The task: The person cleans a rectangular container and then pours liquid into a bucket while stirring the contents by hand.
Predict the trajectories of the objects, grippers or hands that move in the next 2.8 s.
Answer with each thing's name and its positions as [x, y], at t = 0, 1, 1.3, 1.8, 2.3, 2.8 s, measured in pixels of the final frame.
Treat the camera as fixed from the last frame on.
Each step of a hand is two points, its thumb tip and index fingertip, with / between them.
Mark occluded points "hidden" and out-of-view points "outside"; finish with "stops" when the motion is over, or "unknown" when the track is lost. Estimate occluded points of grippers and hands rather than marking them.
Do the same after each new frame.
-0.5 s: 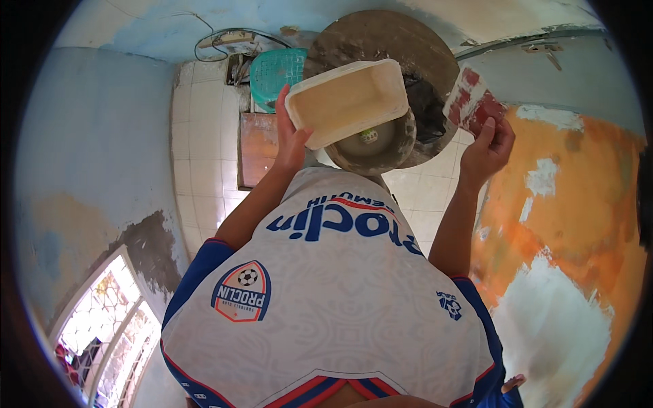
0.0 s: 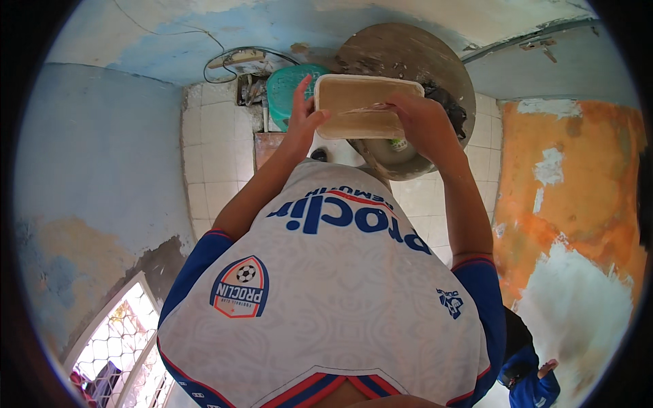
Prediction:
red plaster-stained scraper: [375, 106] [347, 114] [348, 115] [359, 111] [360, 101] [356, 98]
left hand: [327, 112]/[308, 78] [313, 112]/[305, 83] [315, 113]/[307, 84] [315, 104]/[323, 86] [319, 104]/[315, 77] [315, 100]/[305, 73]
right hand: [397, 108]/[392, 103] [363, 109]/[358, 104] [362, 110]/[356, 104] [368, 116]/[356, 108] [364, 103]/[360, 98] [363, 99]/[356, 94]

